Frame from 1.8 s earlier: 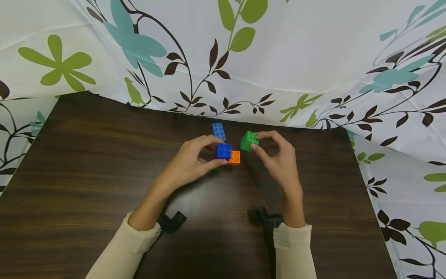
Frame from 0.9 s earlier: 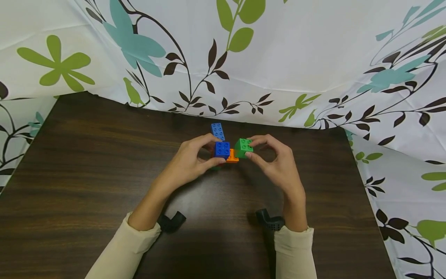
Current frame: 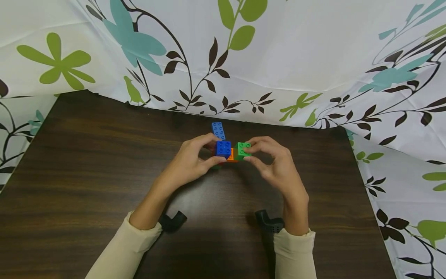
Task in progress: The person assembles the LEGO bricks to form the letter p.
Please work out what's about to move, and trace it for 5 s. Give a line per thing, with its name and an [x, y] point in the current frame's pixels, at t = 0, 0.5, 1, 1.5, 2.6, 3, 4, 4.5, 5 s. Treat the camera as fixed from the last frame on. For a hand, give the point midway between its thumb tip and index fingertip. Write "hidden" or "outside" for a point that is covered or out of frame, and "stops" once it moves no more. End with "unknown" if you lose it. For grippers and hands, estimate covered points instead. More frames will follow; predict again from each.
light blue long LEGO brick: [218, 130] [218, 130] [218, 130] [218, 130] [218, 130] [217, 130] [230, 139] [233, 134] [238, 128]
right hand: [244, 157] [242, 155] [244, 152] [252, 144] [226, 144] [220, 144] [240, 149] [244, 143] [247, 137]

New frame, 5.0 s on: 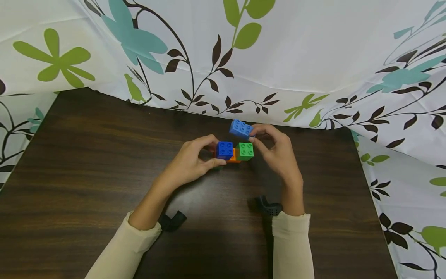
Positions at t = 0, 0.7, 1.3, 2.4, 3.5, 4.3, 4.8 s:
light blue long LEGO brick: [241, 129] [242, 131] [239, 136] [233, 145] stops
right hand: [250, 138] [253, 140] [249, 146] [243, 152] [235, 150] stops

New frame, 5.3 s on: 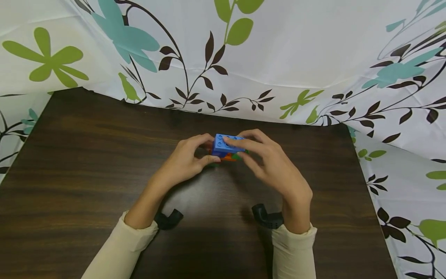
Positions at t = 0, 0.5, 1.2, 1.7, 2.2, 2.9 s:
green square LEGO brick: [237, 156] [238, 151] [234, 139] [226, 139] [222, 144] [221, 145]
light blue long LEGO brick: [229, 143] [228, 139] [222, 125] [215, 125] [211, 133] [210, 135]
blue, orange, red and green LEGO stack: [222, 157] [219, 156] [213, 154] [206, 155] [205, 160] [205, 159]
left hand: [217, 154] [217, 152] [210, 141] [201, 137] [198, 146] [198, 147]
right hand: [232, 148] [243, 142] [235, 137] [227, 137] [223, 142] [222, 143]

